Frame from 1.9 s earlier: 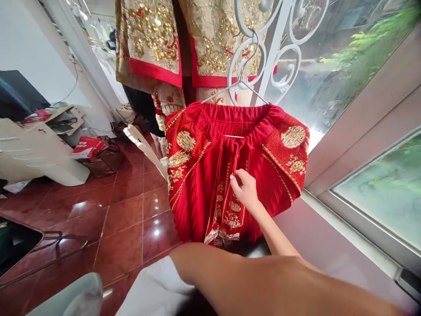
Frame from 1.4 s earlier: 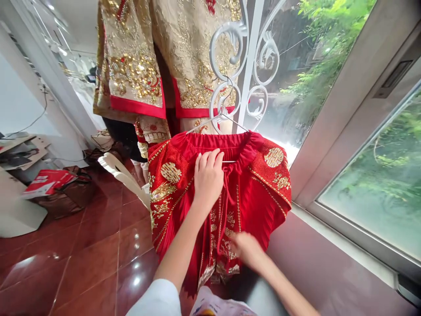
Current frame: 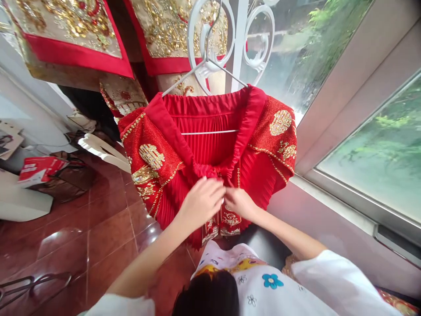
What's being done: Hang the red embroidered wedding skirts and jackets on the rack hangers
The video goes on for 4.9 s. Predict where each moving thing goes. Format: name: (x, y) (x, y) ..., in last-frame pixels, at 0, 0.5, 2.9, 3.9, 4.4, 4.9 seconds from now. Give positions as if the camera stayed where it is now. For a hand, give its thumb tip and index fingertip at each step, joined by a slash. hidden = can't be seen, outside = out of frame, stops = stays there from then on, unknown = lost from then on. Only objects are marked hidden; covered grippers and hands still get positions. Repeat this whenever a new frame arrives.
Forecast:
red pleated skirt with gold medallions: (210, 162) (212, 162) (195, 185) (235, 242) (291, 266) (362, 297)
left hand: (220, 203)/(222, 194) (204, 182)/(212, 177) (97, 107)/(96, 105) (245, 229)/(242, 234) (220, 197)/(218, 205) (224, 194)/(226, 192)
right hand: (226, 198)/(223, 199) (212, 182)/(211, 189) (265, 148)/(260, 149) (234, 238)/(233, 236) unknown

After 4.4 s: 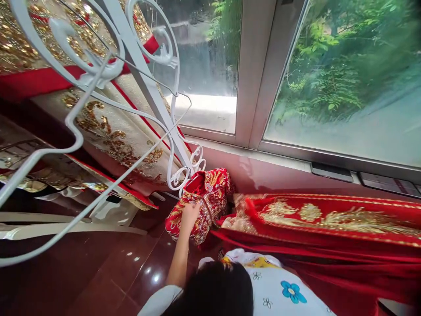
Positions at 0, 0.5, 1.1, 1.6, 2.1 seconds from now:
red pleated skirt with gold medallions: (271, 231) (318, 222) stops
left hand: (197, 203)/(198, 212) (200, 198)/(202, 195) (201, 203)/(206, 200) (203, 209)/(205, 211) (174, 220)/(172, 224)

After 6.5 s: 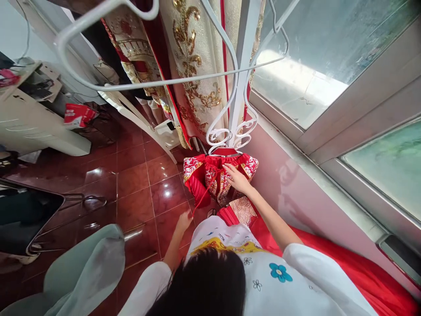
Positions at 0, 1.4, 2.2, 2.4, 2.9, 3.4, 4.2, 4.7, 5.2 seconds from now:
white wire hanger: (187, 48) (195, 74) (413, 64) (382, 52) (296, 58) outside stops
red skirt with silver and gold panels: (219, 178) hidden (214, 179) (211, 179) (204, 178) (210, 178) (193, 159) (196, 140) (193, 131)
black hanger with red center: (224, 152) (224, 152) (224, 152) (224, 152) (218, 151) (222, 151) (211, 99) outside outside
right hand: (230, 180)/(226, 168) outside (356, 1)/(335, 16) (320, 10)/(311, 21) (303, 37)/(309, 29) (236, 160)/(239, 155) (264, 143)/(253, 123) outside (224, 86)/(215, 67)

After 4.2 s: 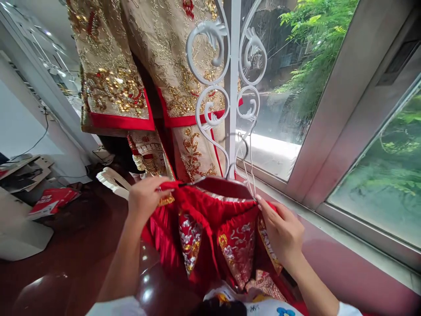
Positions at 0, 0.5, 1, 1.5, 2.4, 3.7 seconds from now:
red skirt with silver and gold panels: (214, 241) (212, 219) (208, 211) (206, 214) (208, 209) (206, 224)
black hanger with red center: (222, 187) (215, 119) (210, 133) stops
left hand: (175, 188)/(172, 183) (172, 141)/(166, 149) (207, 183)/(207, 170) (221, 209)/(213, 201) (216, 205)/(218, 205) (121, 173)/(129, 156)
right hand: (269, 211)/(255, 197) (255, 133)/(248, 121) (227, 174)/(219, 164) (234, 206)/(224, 205) (219, 214)/(225, 218) (263, 159)/(253, 154)

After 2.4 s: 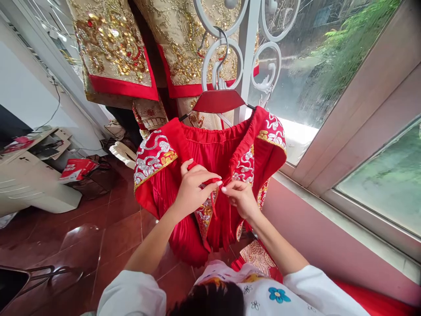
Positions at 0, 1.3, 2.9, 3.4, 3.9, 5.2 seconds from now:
red skirt with silver and gold panels: (210, 184) (208, 197) (211, 219) (217, 237) (203, 232) (186, 211)
black hanger with red center: (219, 101) (219, 101) (219, 101) (219, 101) (219, 101) (202, 102)
left hand: (219, 181)/(220, 181) (124, 142)/(131, 125) (145, 188)/(149, 188) (174, 222)/(174, 218) (137, 147)/(139, 154) (83, 76)/(83, 96)
right hand: (221, 189)/(227, 194) (273, 138)/(262, 132) (283, 177)/(275, 176) (263, 211)/(259, 206) (246, 196)/(244, 191) (224, 111)/(233, 122)

